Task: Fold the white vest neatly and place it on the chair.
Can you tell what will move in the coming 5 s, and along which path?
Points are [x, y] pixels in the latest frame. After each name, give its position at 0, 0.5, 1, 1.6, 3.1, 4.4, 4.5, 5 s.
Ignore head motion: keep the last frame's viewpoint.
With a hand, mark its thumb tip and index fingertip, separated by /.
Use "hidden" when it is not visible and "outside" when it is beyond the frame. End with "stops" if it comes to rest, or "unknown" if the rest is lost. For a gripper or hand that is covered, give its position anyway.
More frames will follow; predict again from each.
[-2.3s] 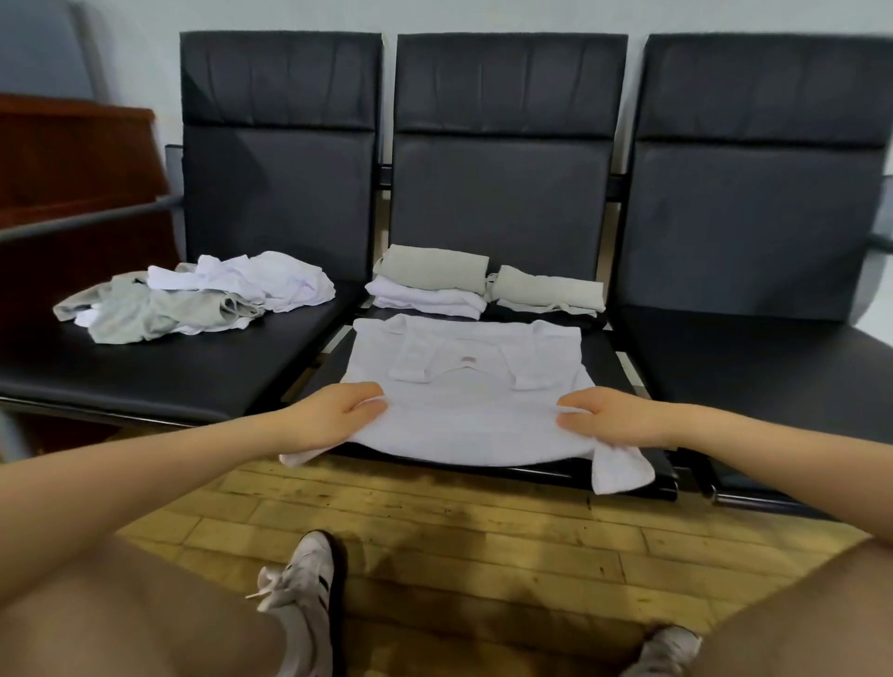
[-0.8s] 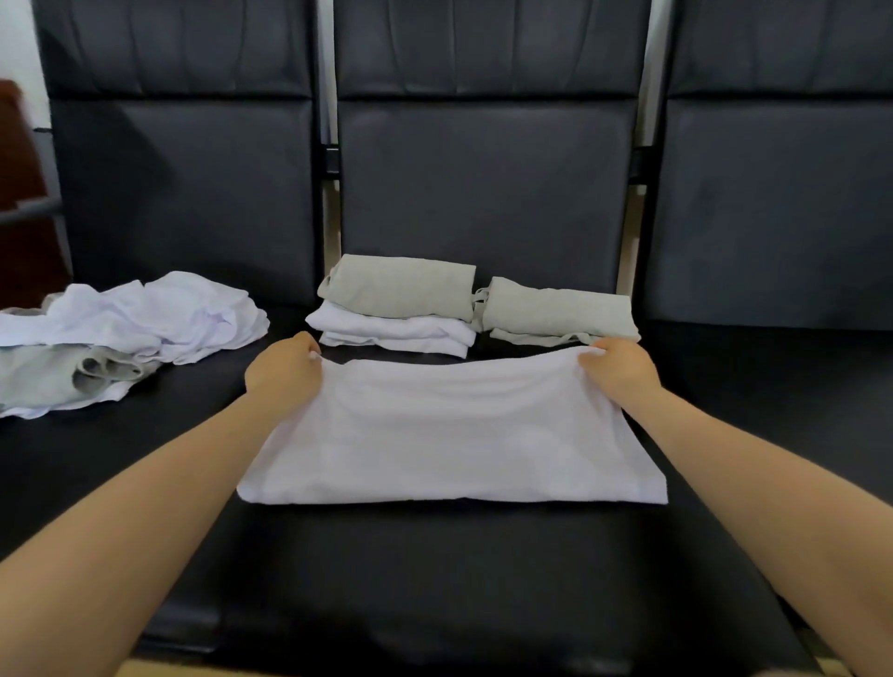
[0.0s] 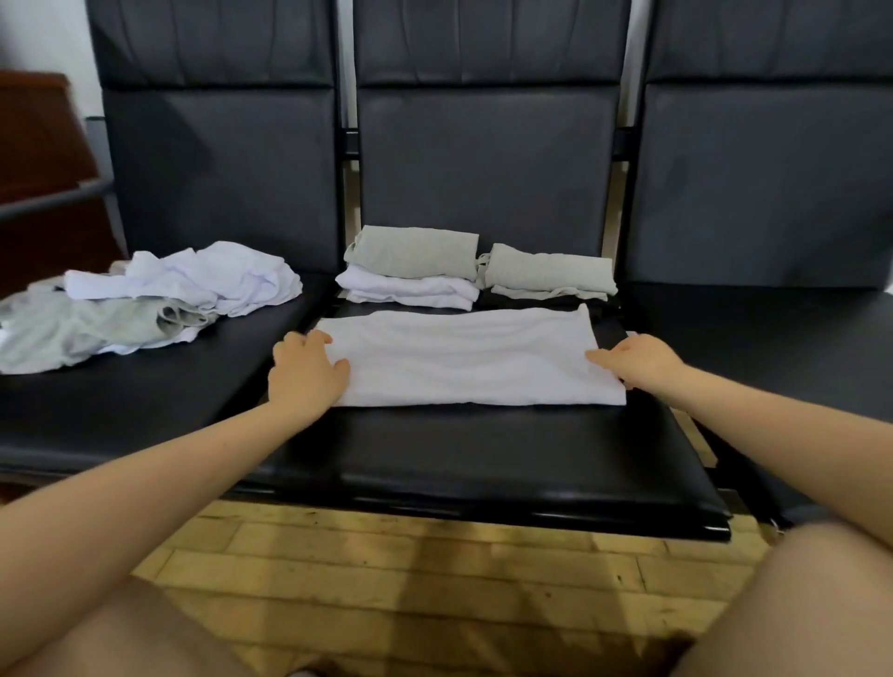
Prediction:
white vest: [467, 359] [457, 359] [456, 364] [452, 366] [511, 376] [439, 371] [450, 367] [485, 341]
left hand: [339, 360]/[323, 341] [337, 354]/[324, 342] [300, 371]/[302, 367] [386, 366]/[379, 352] [483, 354]/[474, 351] [407, 341]/[407, 349] [411, 344]/[405, 351] [447, 275]/[485, 297]
right hand: [585, 352]/[612, 376] [574, 373]/[588, 380] [605, 365]/[617, 381] [543, 337]/[572, 331] [583, 349]/[580, 351] [443, 351]/[453, 349] [451, 343]/[455, 339] [491, 294]/[491, 292]

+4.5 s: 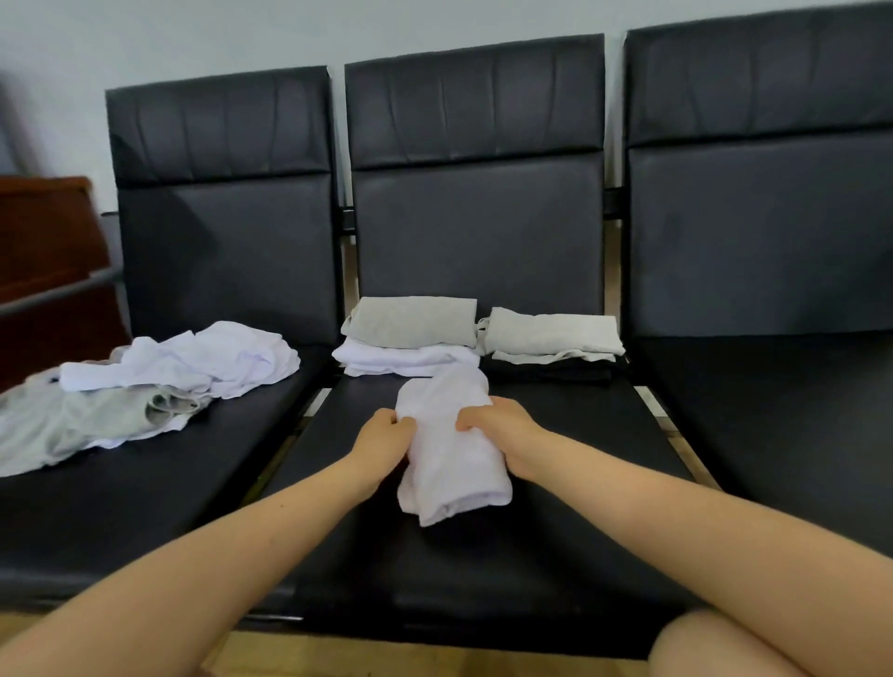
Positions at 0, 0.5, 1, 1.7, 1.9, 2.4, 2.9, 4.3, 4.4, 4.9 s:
white vest: [451, 447] [487, 418] [486, 391] [546, 312] stops
white vest: [207, 357] [207, 357] [207, 357] [207, 357] [207, 357] [207, 357] [207, 357] [341, 338] [389, 342] [508, 407]
left hand: [407, 423]/[401, 433] [439, 352]/[482, 372] [446, 340]/[451, 349] [498, 317]/[497, 318] [505, 326]/[493, 326] [409, 357]/[415, 368] [119, 430]/[131, 430] [231, 286]/[269, 303] [293, 284]/[319, 300] [433, 334]/[440, 340]
right hand: [448, 423]/[454, 416] [487, 371]/[487, 366] [518, 416]/[510, 412] [601, 298]/[618, 274] [589, 342]/[590, 357] [475, 354]/[486, 374] [241, 399]/[259, 424] [315, 263]/[311, 264] [365, 263]/[365, 260] [576, 350]/[577, 361]

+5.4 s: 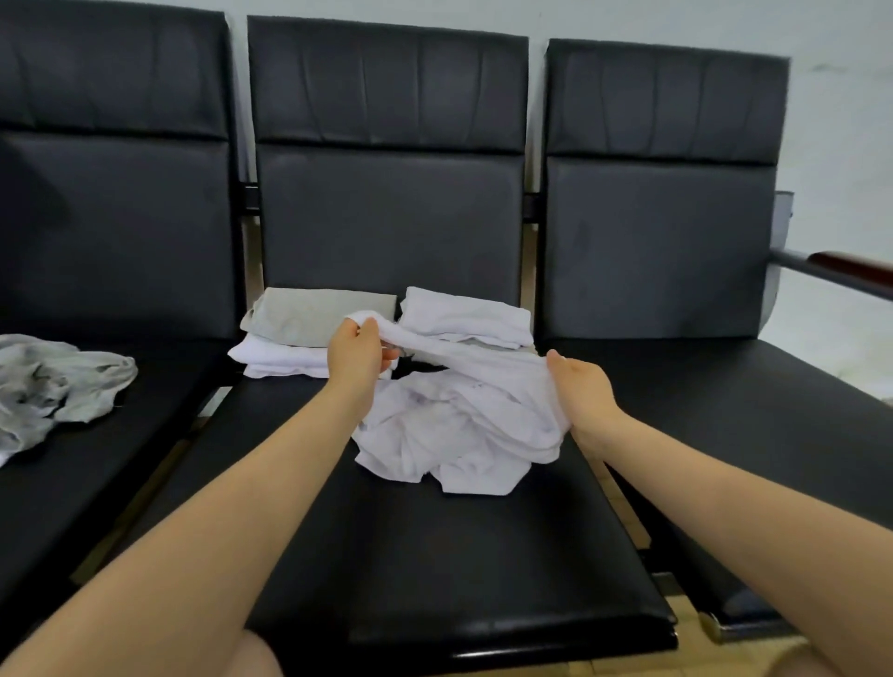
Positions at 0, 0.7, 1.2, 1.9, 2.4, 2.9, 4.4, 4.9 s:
white vest: [460, 416] [463, 446] [423, 428] [425, 470] [415, 456] [409, 452] [411, 411] [388, 441]
left hand: [362, 326]/[374, 322] [454, 426]/[427, 430] [356, 381]/[355, 374] [385, 414]/[357, 405] [367, 358]/[378, 371] [348, 361]/[357, 382] [335, 310]/[337, 306] [299, 403]/[306, 405]
right hand: [553, 354]/[543, 390] [478, 411]/[498, 423] [509, 364]/[504, 364] [489, 414]/[500, 429] [543, 337]/[532, 325] [569, 347]/[555, 334] [493, 372]/[479, 368] [429, 402]/[438, 388]

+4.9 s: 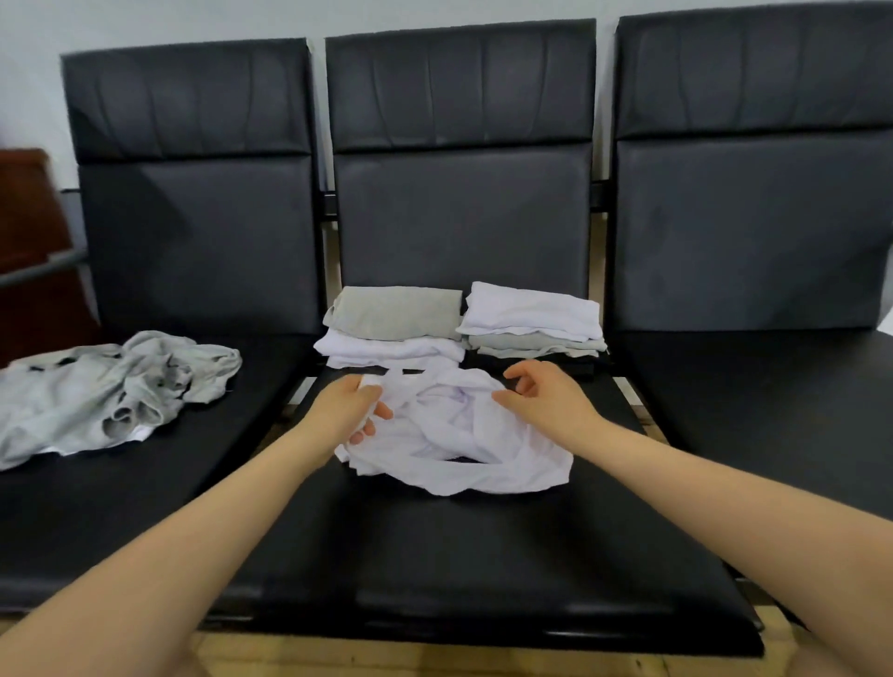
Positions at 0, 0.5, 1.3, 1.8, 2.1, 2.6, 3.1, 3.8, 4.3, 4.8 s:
white vest: [453, 430] [438, 410] [476, 425] [459, 432] [447, 404] [450, 322] [421, 41] [491, 347] [463, 402] [455, 427]
left hand: [375, 390]/[381, 393] [327, 374]/[347, 365] [395, 416]/[397, 418] [408, 443]/[388, 459] [333, 326]/[353, 329] [296, 89]/[321, 98] outside [325, 36]/[343, 27] [335, 158]/[347, 158] [347, 222]/[361, 229]
right hand: [494, 392]/[503, 379] [520, 318]/[519, 326] [567, 374]/[573, 380] [524, 421]/[553, 424] [550, 316]/[546, 318] [598, 77]/[589, 86] unknown

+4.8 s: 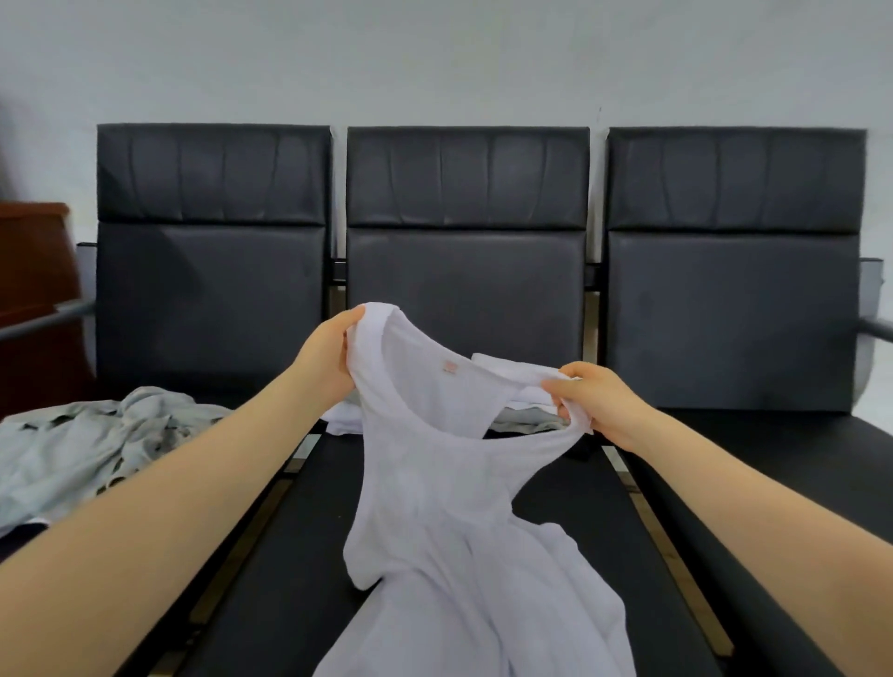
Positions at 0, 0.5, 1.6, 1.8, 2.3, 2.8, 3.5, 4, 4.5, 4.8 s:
white vest: [460, 516] [468, 460] [460, 518] [459, 518] [449, 505] [446, 518] [452, 520] [464, 517] [470, 537] [451, 587]
left hand: [366, 312]/[378, 316] [379, 302]/[392, 300] [385, 496]/[355, 496] [369, 462]/[372, 477] [325, 477]/[296, 478] [340, 600]/[305, 623] [333, 558]/[318, 584] [312, 469]/[319, 474] [330, 541]/[345, 533] [290, 525]/[312, 536]
right hand: [544, 387]/[554, 394] [545, 306]/[538, 298] [526, 499]/[540, 509] [520, 484]/[519, 482] [521, 472]/[533, 481] [550, 581]/[576, 583] [547, 614]/[544, 596] [575, 478]/[562, 478] [575, 535]/[560, 527] [601, 522]/[578, 515]

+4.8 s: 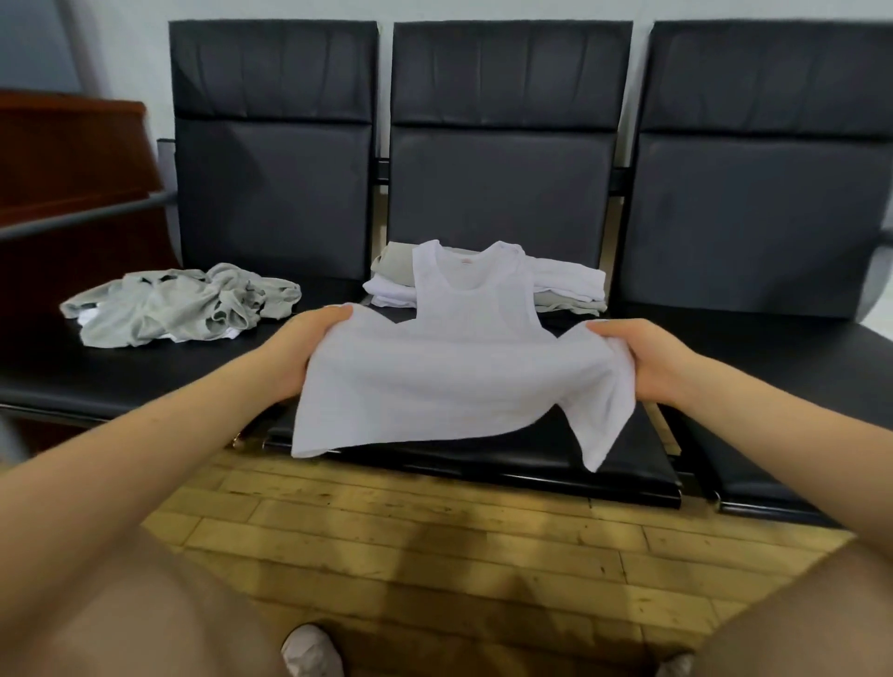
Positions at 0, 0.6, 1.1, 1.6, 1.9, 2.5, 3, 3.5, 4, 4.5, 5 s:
white vest: [467, 360] [475, 391] [477, 397] [473, 391] [470, 393] [473, 396] [472, 400] [468, 394] [468, 362] [465, 356] [476, 407]
left hand: [357, 310]/[372, 321] [373, 364]/[354, 376] [403, 335]/[393, 336] [389, 307]/[388, 317] [362, 303]/[363, 312] [369, 317]/[353, 335] [353, 331]/[354, 324] [362, 321]/[360, 310] [416, 262]/[416, 275] [418, 233]/[426, 246] [412, 291]/[410, 304]
right hand: [583, 333]/[567, 333] [563, 374]/[579, 376] [532, 340]/[552, 339] [527, 315]/[529, 313] [540, 324]/[539, 327] [565, 316]/[576, 332] [553, 334]/[555, 334] [542, 307]/[541, 319] [533, 260]/[538, 264] [507, 231]/[505, 240] [524, 302]/[532, 305]

